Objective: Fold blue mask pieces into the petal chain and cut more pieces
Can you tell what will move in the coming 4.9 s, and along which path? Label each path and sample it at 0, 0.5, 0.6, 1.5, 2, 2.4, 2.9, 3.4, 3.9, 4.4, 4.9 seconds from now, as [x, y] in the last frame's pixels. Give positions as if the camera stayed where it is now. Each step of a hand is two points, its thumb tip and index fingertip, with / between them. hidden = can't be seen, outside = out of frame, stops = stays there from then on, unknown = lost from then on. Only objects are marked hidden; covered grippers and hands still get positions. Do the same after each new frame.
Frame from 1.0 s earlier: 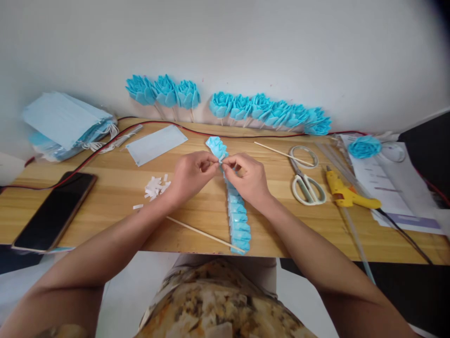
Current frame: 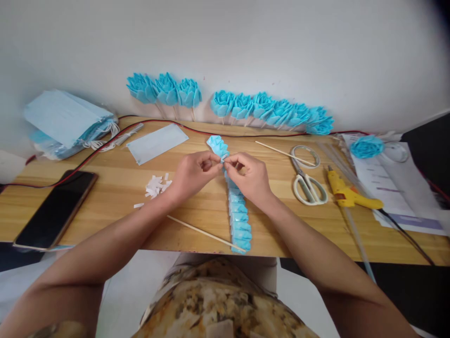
blue petal chain: [236, 200] [236, 200] [236, 200] [236, 200] [236, 200] [236, 200] [236, 200] [236, 191] [232, 193] stops
folded blue petal: [223, 162] [222, 163] [223, 162] [220, 163] [215, 173] [217, 170] [200, 139] [193, 134] [210, 134] [212, 137] [214, 135]
left hand: [217, 166]/[220, 165] [216, 163]/[219, 165] [215, 161]/[217, 164] [151, 179]/[149, 182] [196, 164]/[199, 163] unknown
right hand: [227, 164]/[222, 167] [226, 164]/[222, 167] [227, 163]/[225, 166] [226, 162]/[226, 164] [221, 168]/[220, 171] [222, 167]/[222, 172] [230, 141]/[224, 139] [217, 141]/[218, 142] [216, 145]/[220, 149] [217, 143]/[220, 146] [219, 142]/[221, 146]

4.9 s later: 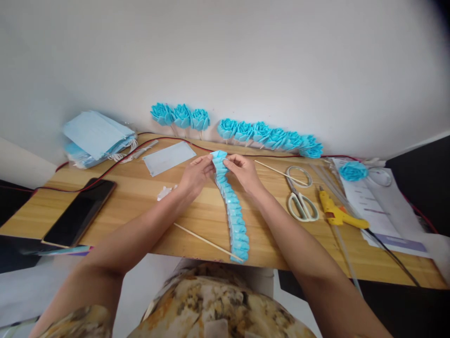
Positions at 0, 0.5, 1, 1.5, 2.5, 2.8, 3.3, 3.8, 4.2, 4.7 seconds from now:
left hand: [214, 155]/[216, 157] [214, 152]/[218, 157] [212, 151]/[214, 157] [217, 155]/[220, 161] [217, 155]/[220, 162] [220, 159]/[221, 166] [224, 165]/[223, 163] [218, 161]/[220, 166] [220, 163]/[219, 166] [220, 165]/[220, 168]

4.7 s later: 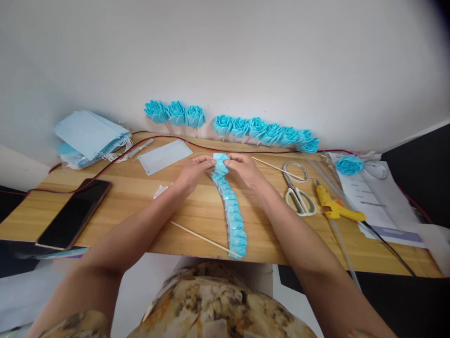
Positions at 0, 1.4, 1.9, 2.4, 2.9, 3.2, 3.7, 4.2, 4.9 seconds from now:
folded blue petal: [221, 159] [220, 156] [222, 158] [219, 156] [219, 156] [214, 148] [219, 149] hidden hidden
left hand: [216, 161]/[216, 165] [216, 160]/[214, 164] [219, 162]/[217, 165] [216, 159]/[215, 163] [215, 159]/[214, 162] [212, 154]/[211, 156] [218, 153]/[213, 155] [200, 149]/[200, 145] [206, 176]/[208, 175]
right hand: [223, 161]/[224, 166] [222, 160]/[221, 162] [221, 163]/[223, 164] [223, 158]/[222, 162] [222, 159]/[221, 162] [229, 153]/[220, 150] [224, 157]/[224, 156] [221, 151]/[221, 152] [224, 149]/[221, 151]

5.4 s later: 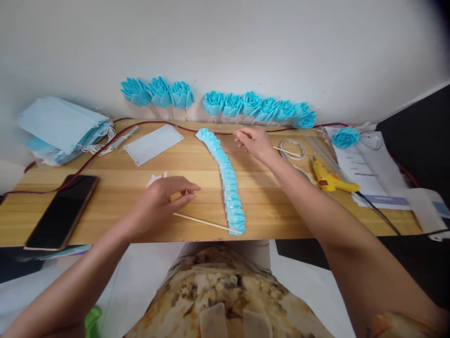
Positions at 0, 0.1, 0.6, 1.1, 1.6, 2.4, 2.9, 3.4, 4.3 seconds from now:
blue petal chain: [229, 178] [229, 178] [228, 177] [226, 174] [226, 169] stops
wooden stem stick: [207, 223] [207, 223] [206, 222] [204, 218] stops
left hand: [195, 194]/[198, 191] [195, 206]/[199, 202] [202, 227]/[207, 225] [195, 214]/[203, 218] [197, 214]/[201, 213] stops
right hand: [237, 134]/[232, 137] [236, 135]/[232, 139] [213, 128]/[211, 132] [214, 126]/[215, 129] [219, 124]/[218, 126] [250, 223]/[236, 223] [249, 217]/[237, 214] [247, 206]/[234, 200] [243, 192]/[231, 184]

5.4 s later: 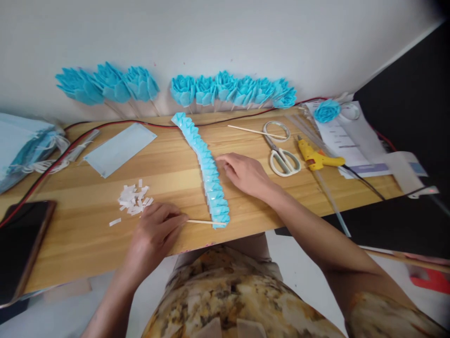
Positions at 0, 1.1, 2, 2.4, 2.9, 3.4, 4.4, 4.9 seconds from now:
yellow hot glue gun: [314, 159] [317, 157] [318, 145] [311, 147] [315, 141] [324, 135] [285, 149] [264, 167]
right hand: [226, 166]/[215, 162] [326, 167]/[325, 145] [327, 145]/[312, 148] [318, 146]/[305, 148] [305, 163]/[301, 142] [320, 153]/[319, 136] [285, 166]/[279, 146] [285, 165]/[272, 148]

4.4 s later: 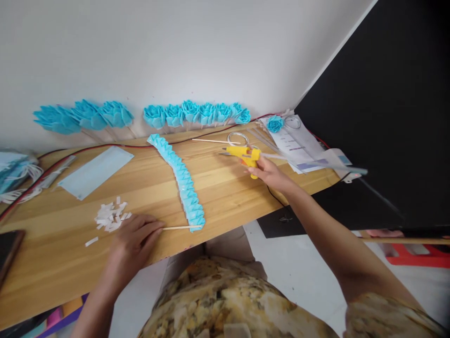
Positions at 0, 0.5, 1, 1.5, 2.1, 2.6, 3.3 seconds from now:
yellow hot glue gun: [245, 155] [233, 172] stops
white-handled scissors: [231, 155] [231, 155] [251, 154] [261, 155] stops
bare wooden skewer: [217, 142] [217, 142] [217, 142] [217, 142] [217, 142] [214, 144] [275, 147]
right hand: [246, 169]/[240, 153] [248, 168]/[236, 156] [261, 160]/[257, 148] [276, 150]/[275, 145] [268, 141]/[270, 141] [241, 144]/[238, 141] [286, 155]/[285, 156]

